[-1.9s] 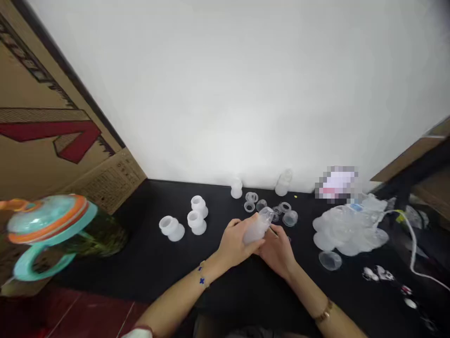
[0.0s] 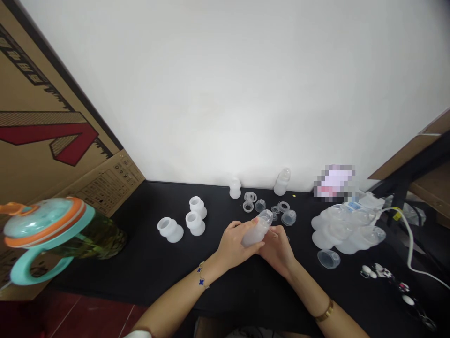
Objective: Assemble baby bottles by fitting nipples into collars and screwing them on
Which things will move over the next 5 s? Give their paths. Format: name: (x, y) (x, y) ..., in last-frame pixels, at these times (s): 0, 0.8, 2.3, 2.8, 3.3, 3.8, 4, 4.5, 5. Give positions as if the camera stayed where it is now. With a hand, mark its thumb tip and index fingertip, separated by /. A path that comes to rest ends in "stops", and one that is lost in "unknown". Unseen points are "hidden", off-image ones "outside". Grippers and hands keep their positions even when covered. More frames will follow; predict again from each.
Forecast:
assembled translucent baby bottle with cap: (257, 229) (254, 226) (256, 234) (257, 231) (295, 215) (320, 214) (314, 214) stops
left hand: (263, 243)/(258, 220) (261, 240)/(253, 214) (261, 245)/(256, 217) (262, 244)/(259, 216) (261, 246)/(256, 217) (261, 246)/(261, 220) (262, 245)/(263, 222) (261, 246)/(268, 237) (261, 246)/(269, 239)
right hand: (268, 226)/(253, 223) (265, 222)/(254, 220) (270, 221)/(248, 225) (268, 226)/(263, 214) (297, 219)/(304, 205) (323, 211)/(332, 201) (316, 209)/(321, 201) (318, 209)/(323, 203) (320, 208)/(323, 204)

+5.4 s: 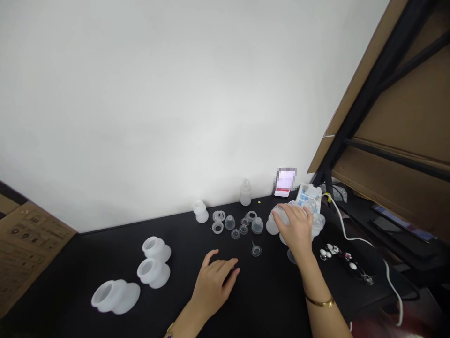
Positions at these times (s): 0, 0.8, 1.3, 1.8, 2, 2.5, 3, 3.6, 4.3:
left hand: (234, 269)/(240, 262) (234, 268)/(240, 264) (236, 271)/(240, 267) (237, 274)/(241, 269) stops
right hand: (276, 211)/(278, 206) (248, 237)/(245, 240) (247, 252)/(241, 247) (248, 250)/(241, 245) (248, 251)/(241, 245) (250, 251)/(242, 248) (252, 251)/(241, 245) (251, 234)/(245, 228) (257, 229)/(253, 218)

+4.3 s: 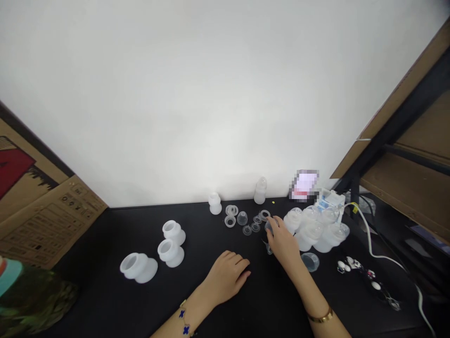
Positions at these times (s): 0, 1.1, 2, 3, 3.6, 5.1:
clear dome bottle cap: (269, 226) (259, 233) (254, 234) stops
translucent screw collar ring: (264, 215) (264, 215) (265, 215) (264, 221) (237, 243) (229, 240)
clear silicone nipple: (269, 250) (269, 250) (269, 250) (269, 250) hidden (258, 244)
left hand: (247, 271)/(250, 266) (247, 271)/(250, 266) (247, 271)/(250, 266) (248, 271)/(252, 265) (235, 255)/(238, 231) (233, 243)/(232, 231)
right hand: (270, 229)/(267, 218) (259, 235)/(255, 224) (264, 222)/(260, 217) (266, 226)/(261, 219) (241, 252)/(230, 244) (259, 249)/(257, 244)

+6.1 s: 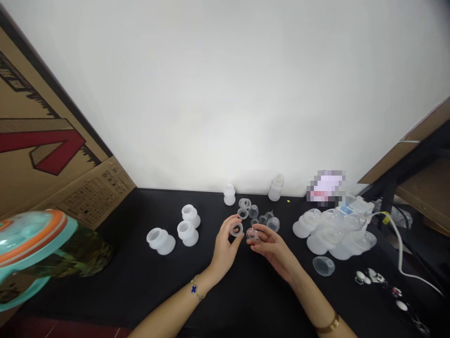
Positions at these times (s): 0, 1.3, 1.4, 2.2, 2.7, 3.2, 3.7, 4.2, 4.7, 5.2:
translucent screw collar ring: (236, 228) (239, 230) (240, 230) (241, 229) (237, 227) (238, 228) (234, 221) (238, 225) (240, 227) (249, 236)
clear silicone nipple: (252, 235) (255, 228) (255, 228) (262, 229) (261, 228) (261, 229) (268, 228) (256, 232) (256, 234) (253, 238)
left hand: (241, 232)/(241, 221) (247, 235)/(244, 220) (247, 235)/(244, 221) (248, 235)/(245, 222) (229, 219)/(245, 229) (246, 233)/(241, 220) (231, 218)/(239, 221) (242, 228)/(240, 218) (246, 233)/(241, 219) (252, 244)/(250, 229)
right hand: (256, 245)/(253, 226) (267, 225)/(256, 223) (267, 225)/(256, 222) (261, 225)/(259, 232) (261, 226)/(258, 231) (259, 229)/(258, 225) (264, 227)/(259, 232) (260, 236)/(256, 224) (264, 228)/(255, 222) (263, 226)/(252, 224)

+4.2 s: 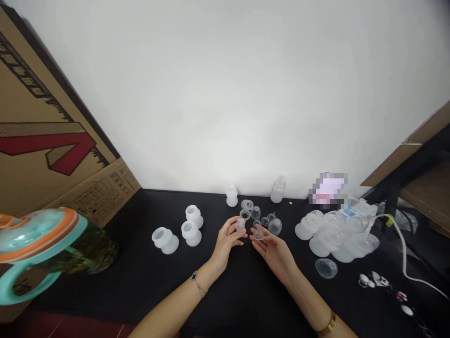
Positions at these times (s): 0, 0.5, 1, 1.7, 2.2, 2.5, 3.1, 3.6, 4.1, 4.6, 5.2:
translucent screw collar ring: (240, 225) (242, 227) (251, 236) (254, 243) (254, 242) (254, 241) (255, 240) (256, 239) (251, 233) (248, 238) (253, 233)
clear silicone nipple: (258, 233) (259, 234) (255, 239) (254, 243) (254, 242) (254, 241) (255, 240) (255, 239) (250, 233) (248, 237) (253, 233)
left hand: (245, 228)/(242, 218) (248, 233)/(244, 220) (254, 244)/(252, 230) (256, 248)/(251, 221) (250, 241)/(254, 239) (250, 239)/(254, 238) (253, 241)/(258, 240) (255, 244)/(260, 246) (245, 229)/(247, 229) (246, 227)/(247, 231) (255, 240)/(252, 231)
right hand: (262, 237)/(258, 225) (266, 229)/(257, 223) (265, 227)/(254, 225) (265, 227)/(253, 225) (264, 227)/(252, 225) (261, 231)/(251, 227) (258, 233)/(252, 231) (258, 232)/(254, 232) (258, 232)/(249, 229) (249, 243)/(246, 235) (253, 236)/(253, 237)

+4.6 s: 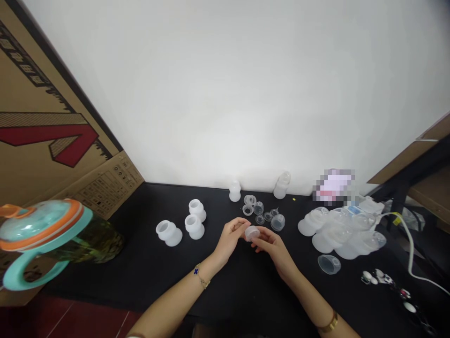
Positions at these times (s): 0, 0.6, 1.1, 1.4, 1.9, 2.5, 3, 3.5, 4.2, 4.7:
left hand: (250, 222)/(251, 226) (258, 235)/(255, 226) (255, 231)/(255, 232) (255, 232)/(254, 239) (253, 235)/(254, 238) (252, 236)/(251, 241) stops
right hand: (253, 238)/(249, 230) (257, 231)/(256, 232) (257, 232)/(251, 233) (257, 232)/(254, 238) (255, 236)/(258, 243) (255, 236)/(260, 245) stops

